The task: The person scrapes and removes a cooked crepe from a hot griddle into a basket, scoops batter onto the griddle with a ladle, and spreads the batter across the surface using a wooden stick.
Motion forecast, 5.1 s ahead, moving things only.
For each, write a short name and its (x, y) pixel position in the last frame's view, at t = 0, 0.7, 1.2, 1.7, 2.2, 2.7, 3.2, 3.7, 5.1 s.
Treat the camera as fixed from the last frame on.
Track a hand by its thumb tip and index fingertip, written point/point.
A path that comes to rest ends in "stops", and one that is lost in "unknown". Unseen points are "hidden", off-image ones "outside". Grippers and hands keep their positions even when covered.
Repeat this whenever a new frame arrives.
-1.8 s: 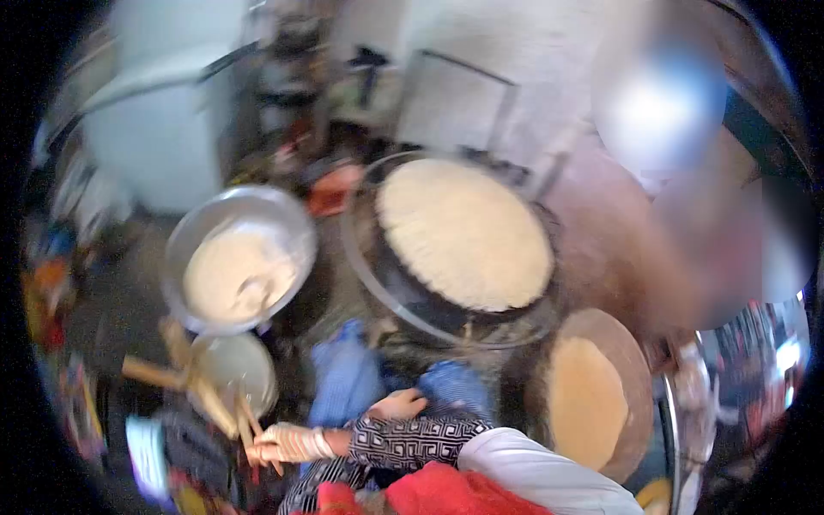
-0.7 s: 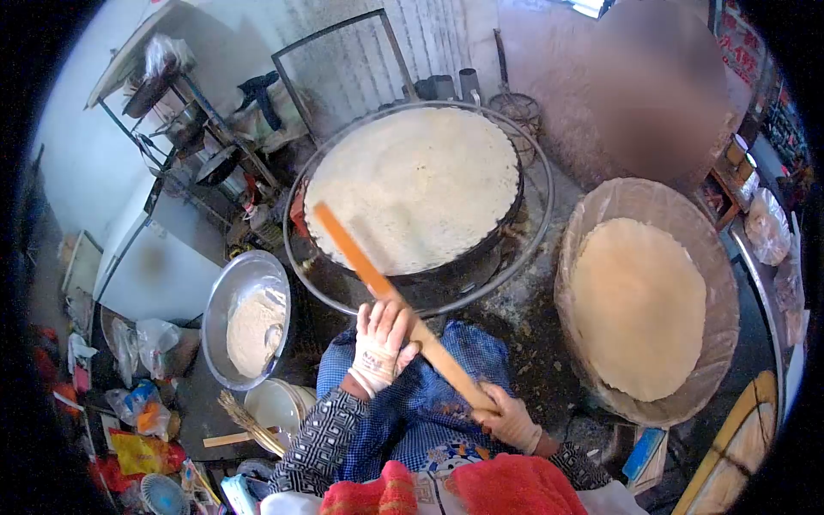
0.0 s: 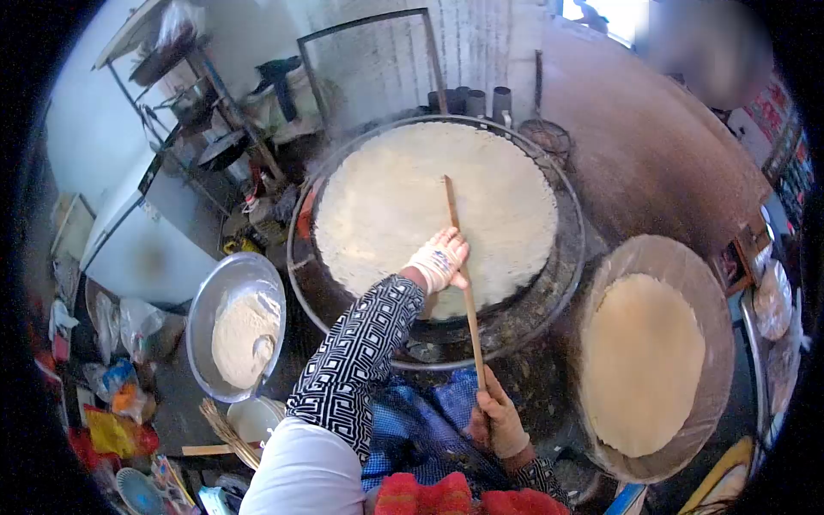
long flat wooden stick: (466, 294) (338, 355) (528, 342) (398, 302) (443, 343) (458, 316) (351, 339) (478, 252) (439, 311)
left hand: (462, 289)/(466, 244) (339, 355)/(313, 309) (520, 339)/(536, 290) (388, 289)/(380, 246) (439, 367)/(432, 305) (456, 312)/(455, 262) (346, 336)/(327, 293) (368, 365)/(356, 351) (432, 305)/(428, 258)
right hand: (480, 398)/(482, 372) (402, 438)/(407, 405) (503, 450)/(521, 426) (430, 392)/(432, 365) (475, 467)/(492, 440) (475, 426)/(476, 400) (406, 427)/(410, 396) (501, 337)/(515, 313) (471, 415)/(467, 393)

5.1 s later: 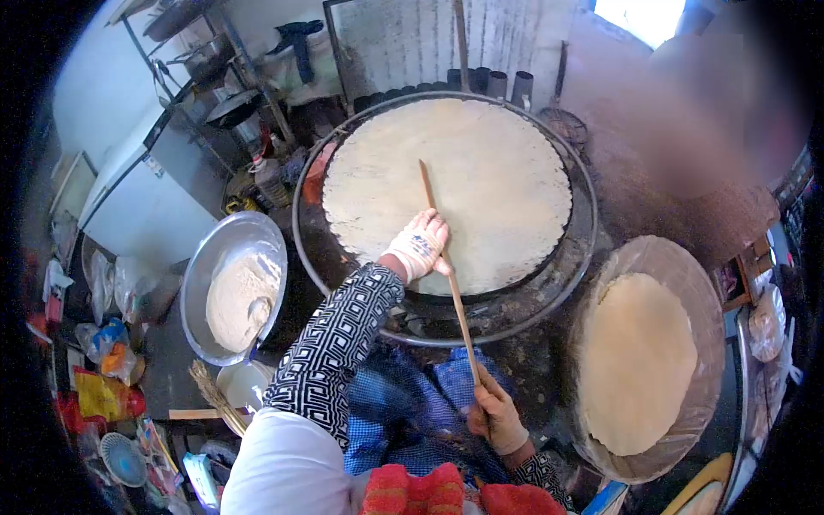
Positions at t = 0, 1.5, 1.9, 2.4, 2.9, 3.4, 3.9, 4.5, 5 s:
long flat wooden stick: (453, 279) (356, 311) (360, 318) (553, 324) (461, 272) (367, 318) (420, 316) (473, 332) (458, 261)
left hand: (445, 274)/(445, 225) (351, 326)/(344, 303) (421, 380)/(424, 352) (547, 321)/(563, 269) (457, 273)/(453, 225) (353, 315)/(335, 274) (406, 343)/(395, 330) (465, 360)/(470, 316) (457, 262)/(463, 220)
right hand: (479, 390)/(475, 367) (415, 397)/(423, 369) (427, 406)/(432, 381) (527, 437)/(540, 418) (491, 381)/(490, 360) (433, 418)/(443, 390) (450, 422)/(457, 398) (499, 460)/(512, 436) (456, 371)/(466, 351)

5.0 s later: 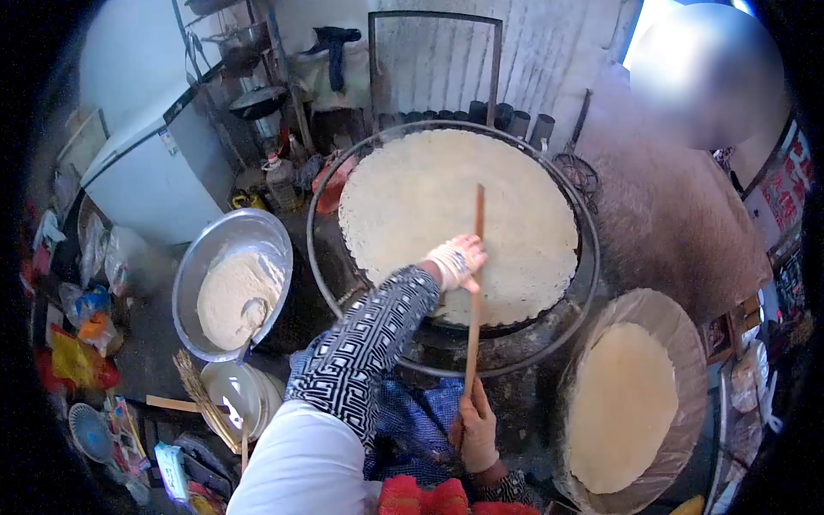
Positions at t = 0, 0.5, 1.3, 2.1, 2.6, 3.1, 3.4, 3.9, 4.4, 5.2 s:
long flat wooden stick: (476, 294) (360, 306) (217, 456) stops
blue-handled scraper: outside outside outside outside outside (551, 487) (535, 436) (417, 328) (424, 324) (413, 329)
round rotating griddle with metal ring: (456, 236) (456, 236) (456, 236) (456, 236) (456, 236) (456, 236) (456, 236) (456, 236) (434, 226) (402, 237)
left hand: (473, 294)/(483, 254) (337, 319)/(330, 306) (384, 423)/(383, 421) (345, 362)/(334, 353) (347, 357)/(336, 346) (355, 364)/(338, 348) (342, 364)/(323, 348) (304, 318)/(299, 291) (316, 294)/(314, 291) (373, 456)/(374, 434)
right hand: (465, 400)/(474, 381) (394, 407)/(403, 381) (284, 507)/(267, 456) outside outside (533, 500)/(530, 502) (527, 453)/(527, 438) (432, 339)/(429, 325) (440, 336)/(433, 319) (434, 337)/(425, 323)

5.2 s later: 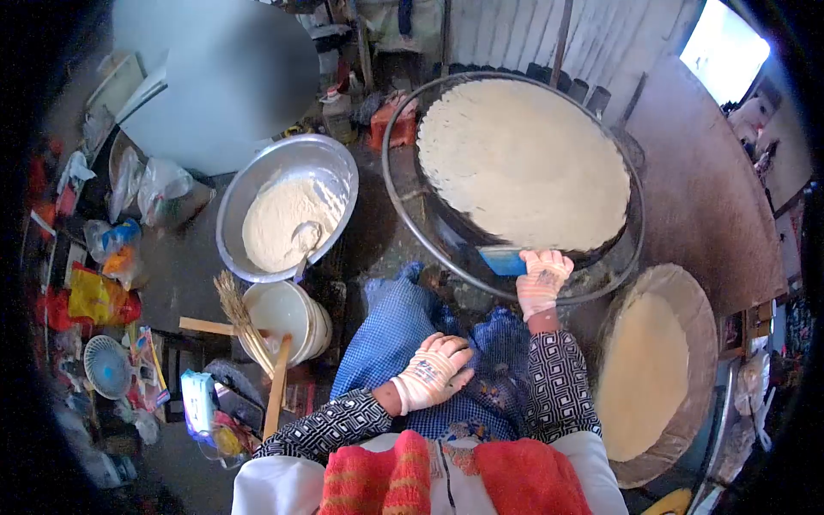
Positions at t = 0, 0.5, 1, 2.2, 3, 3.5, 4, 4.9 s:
blue-handled scraper: (512, 260) (509, 264) (508, 255) (500, 255) (495, 256) (452, 205) (440, 181) (495, 165)
left hand: (470, 376)/(473, 354) (474, 378)/(476, 362) (370, 221)/(367, 208) (514, 384)/(518, 371) (422, 329)/(409, 295) (409, 302)/(396, 272) (359, 175)/(372, 157) (421, 320)/(413, 292)
right hand: (527, 270)/(523, 256) (529, 274)/(524, 261) (526, 274)/(524, 261) (525, 268)/(522, 259) (519, 257)/(514, 249) (480, 231)/(478, 213) (476, 212)/(470, 197) (475, 201)/(476, 185)

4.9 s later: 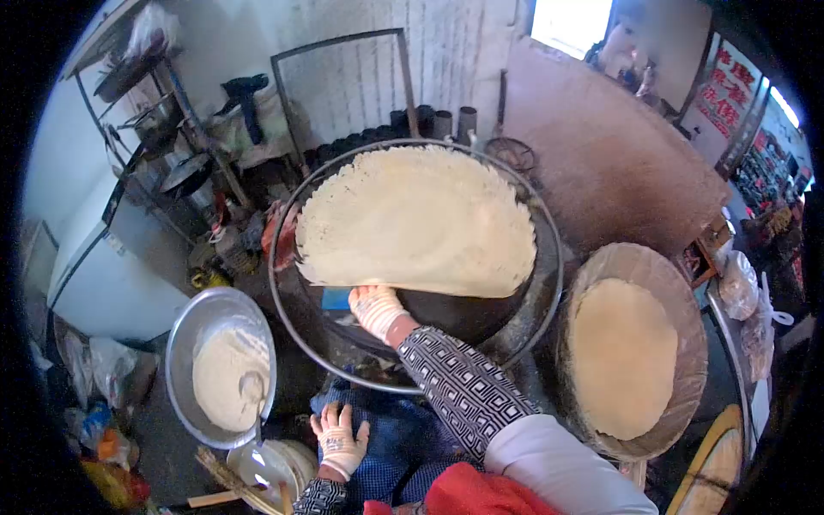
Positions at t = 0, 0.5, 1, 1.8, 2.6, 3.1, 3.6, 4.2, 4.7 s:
blue-handled scraper: (342, 297) (350, 293) (338, 303) (342, 306) (332, 311) (343, 310) (370, 299) (505, 411) (591, 467)
large thin pale crepe: (416, 221) (428, 224) (406, 231) (428, 245) (420, 256) (421, 254) (446, 256) (447, 267) (451, 297)
round rotating griddle with metal ring: (416, 247) (416, 247) (414, 254) (427, 273) (427, 273) (432, 274) (440, 296) stops
left hand: (368, 428)/(348, 408) (290, 382)/(274, 365) (324, 364)/(314, 346) (379, 446)/(355, 422) (362, 434)/(341, 414) (431, 431)/(409, 428) (393, 466)/(372, 442) (389, 469)/(373, 449) (403, 477)/(389, 457)
right hand: (362, 305)/(357, 289) (354, 303)/(355, 294) (365, 321)/(361, 303) (374, 304)/(374, 289) (378, 301)/(379, 295) (383, 300)/(381, 291) (396, 289)/(396, 282) (453, 292)/(456, 283) (573, 460)/(578, 455)

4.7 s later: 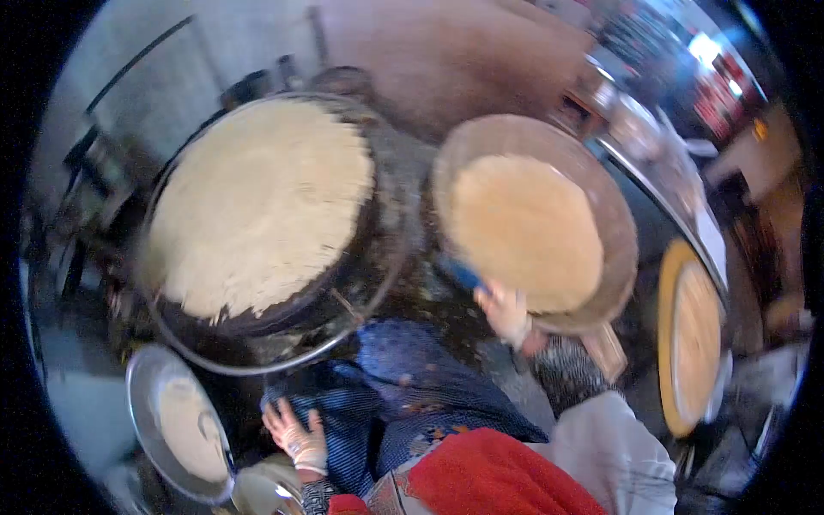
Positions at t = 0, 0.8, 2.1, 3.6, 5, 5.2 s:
blue-handled scraper: (465, 274) (610, 340) (583, 361) hidden hidden hidden
large thin pale crepe: (257, 206) (257, 206) (257, 206) (257, 206) (260, 216) (239, 197)
left hand: (315, 414)/(283, 398) (292, 392)/(274, 392) (263, 401)/(258, 409) (267, 393)/(259, 397) (300, 360)/(294, 369) (318, 359)/(308, 356)
right hand: (479, 294)/(483, 286) (595, 347)/(612, 339) (363, 336)/(362, 323) (407, 288)/(410, 300) (284, 279)/(277, 275) (267, 222)/(262, 221)

